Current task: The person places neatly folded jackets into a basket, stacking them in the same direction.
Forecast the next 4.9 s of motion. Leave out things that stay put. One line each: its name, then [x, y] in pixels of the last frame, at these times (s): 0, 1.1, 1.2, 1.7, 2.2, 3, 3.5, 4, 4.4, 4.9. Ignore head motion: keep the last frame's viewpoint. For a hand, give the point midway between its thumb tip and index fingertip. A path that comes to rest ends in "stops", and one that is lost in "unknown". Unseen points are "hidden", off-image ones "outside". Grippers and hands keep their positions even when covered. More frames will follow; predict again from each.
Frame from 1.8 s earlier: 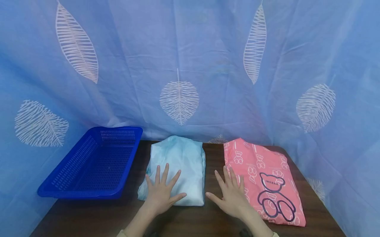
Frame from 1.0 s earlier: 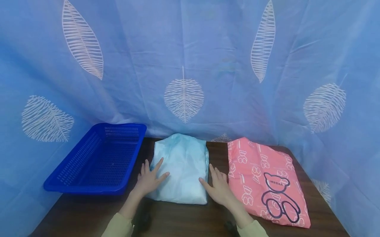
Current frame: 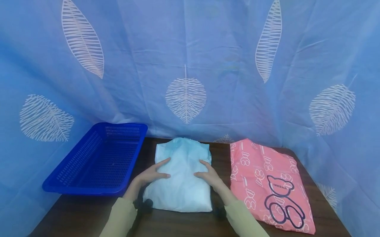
light blue folded jacket: [182, 173] [179, 172] [178, 171] [150, 163] [120, 150] [104, 150] [107, 154] stops
left hand: [174, 166] [172, 164] [169, 163] [140, 156] [112, 143] [97, 144] [102, 150] [104, 152] [100, 147] [111, 136]
right hand: [202, 166] [204, 164] [202, 163] [179, 150] [147, 136] [128, 142] [126, 149] [124, 151] [127, 148] [149, 150]

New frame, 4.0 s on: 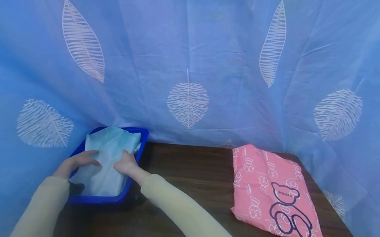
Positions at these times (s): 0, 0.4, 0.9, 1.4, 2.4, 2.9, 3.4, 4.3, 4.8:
left hand: [103, 158] [100, 153] [111, 141] [163, 154] [252, 180] [257, 183] [260, 185] [258, 184] [254, 180]
right hand: [124, 157] [128, 154] [150, 156] [196, 168] [310, 191] [304, 194] [300, 194] [299, 192] [293, 189]

